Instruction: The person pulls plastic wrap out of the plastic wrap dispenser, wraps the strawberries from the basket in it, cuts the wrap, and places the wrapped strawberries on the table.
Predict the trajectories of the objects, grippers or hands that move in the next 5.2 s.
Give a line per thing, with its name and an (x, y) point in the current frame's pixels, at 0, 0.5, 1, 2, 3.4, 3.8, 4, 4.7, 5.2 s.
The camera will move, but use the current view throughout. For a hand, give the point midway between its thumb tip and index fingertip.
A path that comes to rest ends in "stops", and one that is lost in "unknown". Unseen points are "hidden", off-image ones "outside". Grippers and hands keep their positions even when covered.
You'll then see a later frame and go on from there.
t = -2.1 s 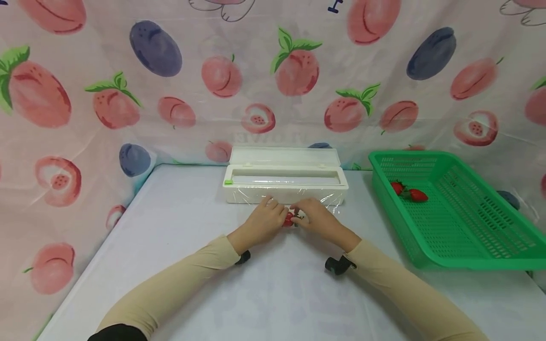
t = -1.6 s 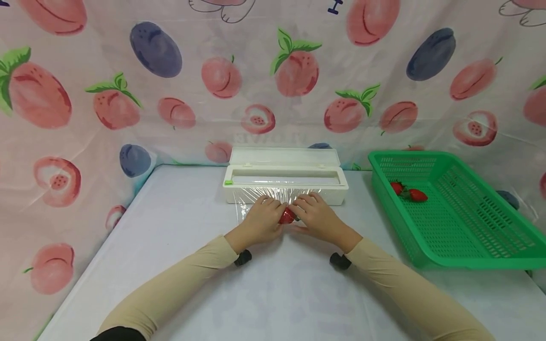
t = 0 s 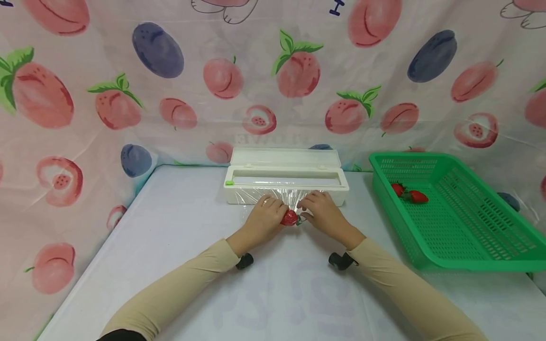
red strawberry: (289, 218) (290, 218) (290, 218) (287, 217) (290, 209) (291, 204) (291, 204) (291, 206) (288, 214)
left hand: (288, 215) (287, 215) (288, 214) (283, 215) (285, 206) (285, 203) (284, 205) (284, 206) (280, 210)
right hand: (301, 212) (294, 218) (292, 217) (291, 217) (294, 209) (293, 203) (294, 203) (293, 207) (294, 215)

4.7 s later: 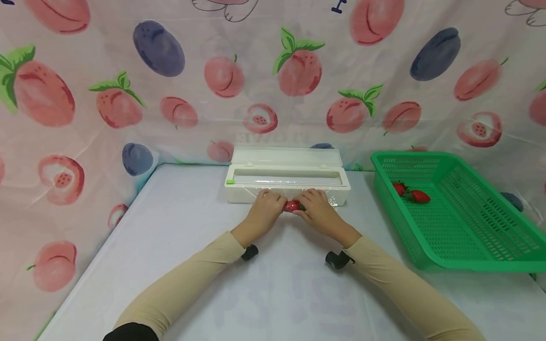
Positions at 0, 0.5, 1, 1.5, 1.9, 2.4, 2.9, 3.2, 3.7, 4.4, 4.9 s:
clear plastic wrap sheet: (291, 198) (288, 201) (287, 204) (287, 202) (287, 201) (282, 202) (312, 208) stops
small green slide cutter: (230, 182) (230, 182) (230, 182) (230, 182) (230, 182) (230, 182) (230, 182) (230, 182) (234, 181) (238, 180) (246, 181)
left hand: (285, 205) (281, 209) (280, 211) (279, 211) (279, 211) (254, 194) (242, 184) stops
right hand: (294, 206) (295, 214) (295, 214) (295, 208) (296, 208) (287, 204) (254, 191) (239, 192) (232, 192) (239, 187) (252, 183)

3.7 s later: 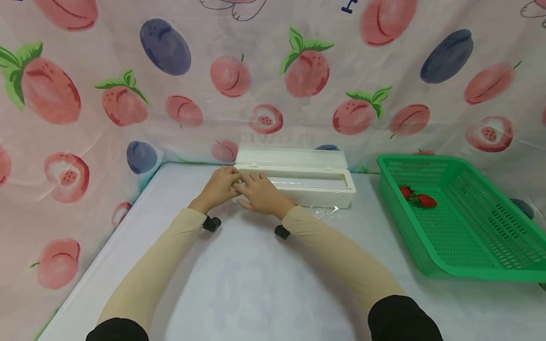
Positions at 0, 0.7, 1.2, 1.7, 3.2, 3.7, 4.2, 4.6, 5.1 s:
small green slide cutter: (238, 182) (242, 181) (250, 182) (258, 183) (317, 187) (328, 187) (344, 187) (349, 187) (352, 188)
right hand: (236, 192) (244, 187) (256, 184) (258, 182) (314, 184) (323, 185) (341, 186) (345, 186) (348, 186)

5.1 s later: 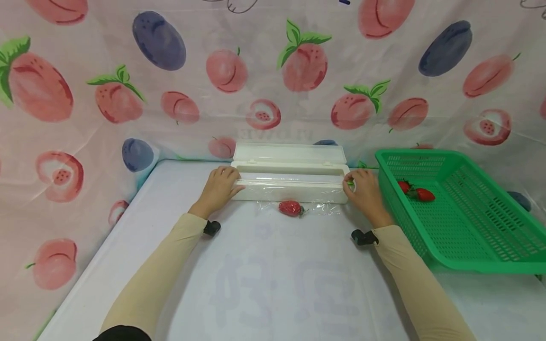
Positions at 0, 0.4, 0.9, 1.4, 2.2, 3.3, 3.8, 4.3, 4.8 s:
red strawberry: (291, 208) (291, 208) (291, 208) (292, 208) (293, 220) (296, 230) stops
clear plastic wrap sheet: (296, 206) (296, 206) (296, 206) (292, 203) (292, 211) (293, 218) (294, 221) stops
left hand: (243, 183) (243, 182) (251, 180) (285, 203) (286, 218) (288, 231) stops
right hand: (347, 181) (347, 181) (344, 183) (302, 208) (299, 221) (299, 231) (300, 231) (300, 228) (304, 232)

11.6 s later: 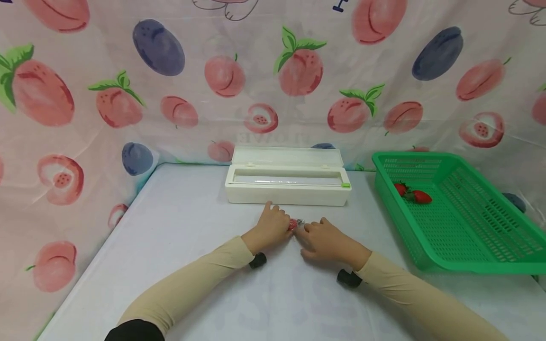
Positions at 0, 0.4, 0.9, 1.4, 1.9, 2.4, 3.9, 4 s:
right hand: (301, 240) (300, 229) (304, 226) (303, 225) (295, 232) (299, 226) (301, 231) (301, 231)

